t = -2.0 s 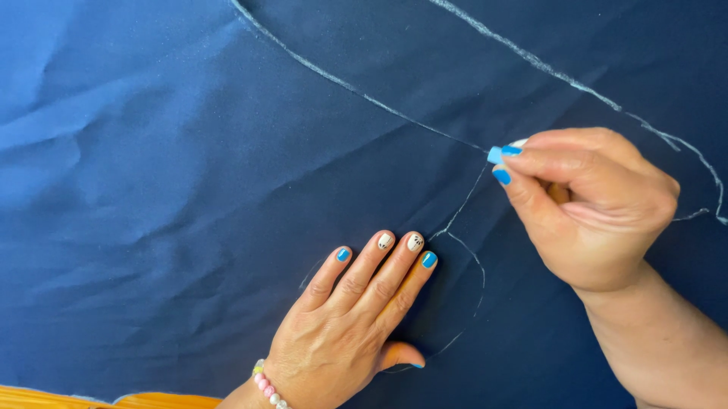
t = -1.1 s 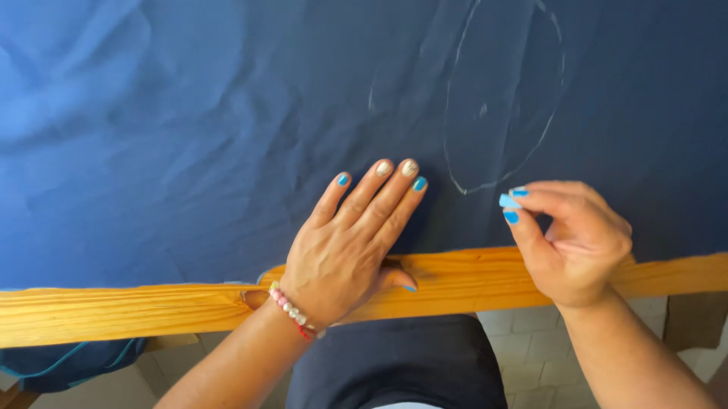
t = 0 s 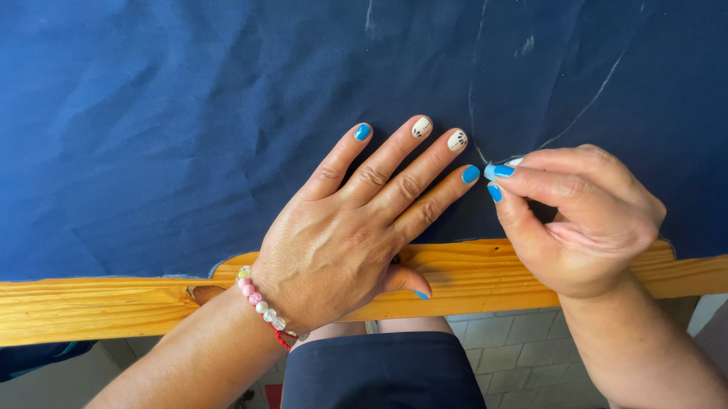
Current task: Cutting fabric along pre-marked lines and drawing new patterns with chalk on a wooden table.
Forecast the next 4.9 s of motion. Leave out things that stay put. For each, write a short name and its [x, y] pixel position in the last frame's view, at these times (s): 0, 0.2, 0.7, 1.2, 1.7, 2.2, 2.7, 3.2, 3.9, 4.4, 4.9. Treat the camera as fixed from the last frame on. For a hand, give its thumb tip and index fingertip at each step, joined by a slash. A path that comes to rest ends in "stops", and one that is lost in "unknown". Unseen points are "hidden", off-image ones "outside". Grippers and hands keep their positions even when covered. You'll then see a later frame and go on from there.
small light blue chalk: [491, 172] [497, 170] [492, 177] [490, 190] [495, 185] [490, 211] [485, 219] [485, 216] [484, 217] [493, 207] [487, 235]
right hand: [501, 173]/[505, 176] [506, 170]/[516, 174] [500, 177]/[509, 183] [498, 189]/[506, 194] [504, 185]/[511, 190] [499, 204]/[507, 214] [500, 216]/[502, 224] [500, 209]/[500, 222] [497, 208]/[501, 225] [505, 205]/[509, 215] [506, 228]/[503, 242]

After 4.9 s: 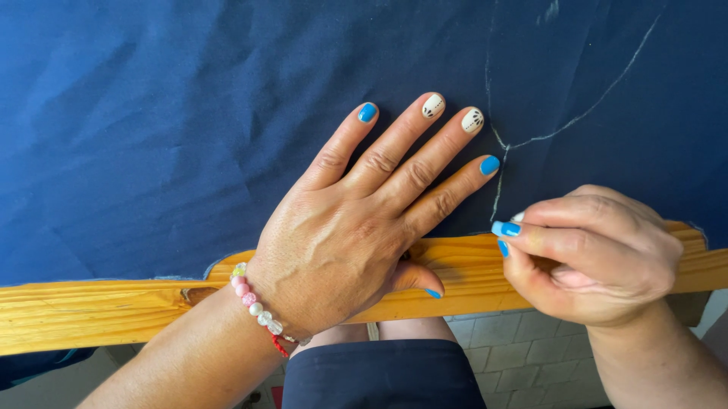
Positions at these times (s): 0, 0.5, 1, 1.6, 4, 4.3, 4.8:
small light blue chalk: [498, 228] [493, 237] [500, 234] [673, 282] hidden hidden hidden
black and red handled scissors: hidden hidden hidden hidden hidden [505, 365] [503, 347]
left hand: [450, 296]/[494, 162] [445, 295]/[492, 161] [445, 297]/[499, 162] [508, 348]/[527, 171] [510, 376]/[484, 281] [506, 373]/[486, 287] [492, 342]/[482, 283]
right hand: [520, 221]/[516, 236] [506, 229]/[513, 247] [512, 231]/[519, 244] [687, 285]/[706, 289] [690, 341]/[707, 331] outside outside/[482, 392]

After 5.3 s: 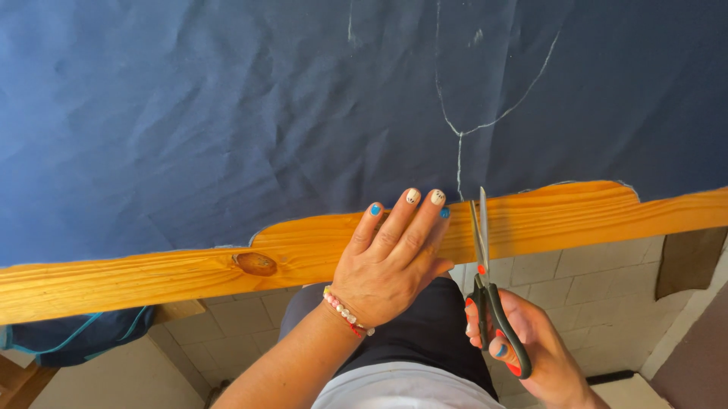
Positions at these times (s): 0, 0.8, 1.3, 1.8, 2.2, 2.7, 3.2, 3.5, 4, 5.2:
black and red handled scissors: [482, 276] [468, 250] [466, 249] [469, 237] [469, 232] stops
left hand: [455, 264]/[445, 221] [452, 255]/[450, 206] [450, 253]/[448, 204] [454, 254]/[448, 205] [449, 252]/[449, 206] [449, 249]/[450, 206] stops
right hand: [491, 342]/[469, 317] [462, 316]/[447, 284] [455, 308]/[459, 302] [460, 300]/[453, 285] [457, 291]/[465, 291] [458, 293]/[466, 292] [456, 292]/[459, 286] [455, 290]/[457, 285] [458, 292]/[457, 285] [460, 287]/[460, 278]

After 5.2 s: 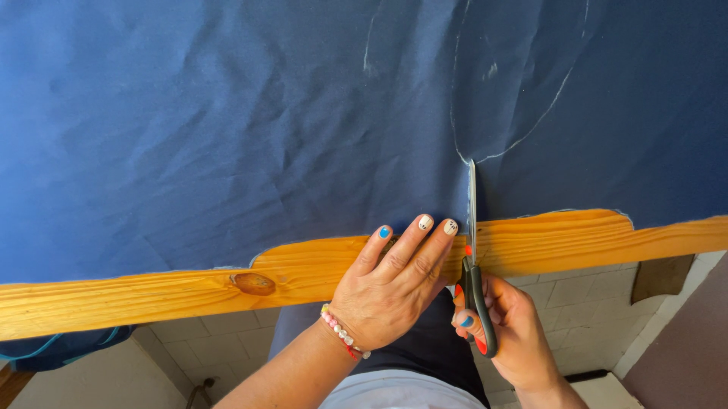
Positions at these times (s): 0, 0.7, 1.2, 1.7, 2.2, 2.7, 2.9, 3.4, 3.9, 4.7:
black and red handled scissors: [471, 254] [532, 247] [550, 217] [545, 211] [538, 218] [530, 221] [526, 223] [519, 225] [516, 223] [501, 231]
left hand: [449, 272]/[454, 234] [444, 271]/[456, 238] [458, 306]/[482, 222] [454, 298]/[477, 221] [456, 297]/[479, 219] [458, 300]/[479, 219] [459, 300]/[478, 223] [431, 306]/[467, 221] [433, 303]/[468, 227] [430, 303]/[467, 228]
right hand: [459, 312]/[459, 301] [548, 305]/[543, 289] [572, 281]/[582, 262] [557, 274]/[573, 253] [545, 280]/[560, 260] [535, 284]/[548, 267] [531, 284]/[540, 267] [527, 288]/[536, 265] [526, 286]/[532, 265] [497, 286]/[511, 276]

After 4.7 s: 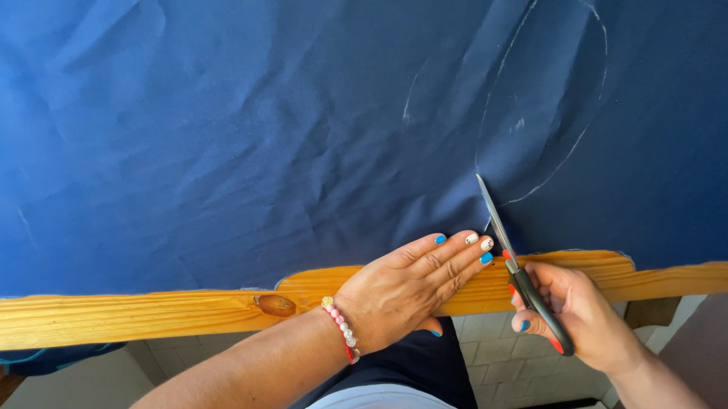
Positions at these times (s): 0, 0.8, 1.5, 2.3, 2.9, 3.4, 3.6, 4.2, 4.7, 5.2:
black and red handled scissors: [512, 262] [498, 267] [486, 261] [479, 261] [465, 262] [466, 256] [463, 255] [457, 246] [451, 247] [452, 239]
left hand: [442, 330]/[483, 260] [447, 309]/[479, 279] [445, 308]/[476, 290] [371, 298]/[443, 222] [367, 294]/[441, 225] [368, 294]/[440, 226] [368, 293]/[440, 226] [368, 286]/[441, 225] [367, 291]/[442, 224] [365, 300]/[438, 228]
right hand: [507, 316]/[520, 306] [494, 322]/[500, 310] [477, 318]/[484, 303] [469, 315]/[475, 305] [447, 319]/[458, 307] [445, 313]/[457, 298] [441, 313]/[455, 302] [431, 305]/[445, 293] [423, 304]/[439, 293] [425, 297]/[442, 286]

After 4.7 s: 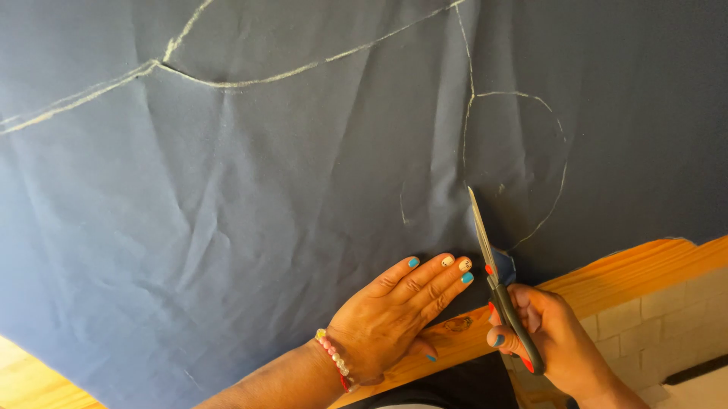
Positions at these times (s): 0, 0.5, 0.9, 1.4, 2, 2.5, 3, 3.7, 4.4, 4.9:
black and red handled scissors: [493, 277] [490, 271] [483, 271] [473, 264] [469, 258] [466, 257] [463, 255] [459, 250] [458, 242] [456, 243]
left hand: [428, 347]/[466, 279] [430, 355]/[465, 281] [443, 371]/[467, 285] [400, 319]/[420, 225] stops
right hand: [484, 338]/[497, 323] [483, 333]/[495, 317] [475, 333]/[488, 318] [463, 323]/[477, 313] [456, 320]/[469, 310] [453, 317]/[464, 307] [447, 311]/[457, 306] [446, 307]/[452, 301] [437, 302]/[450, 297] [441, 305]/[449, 296]

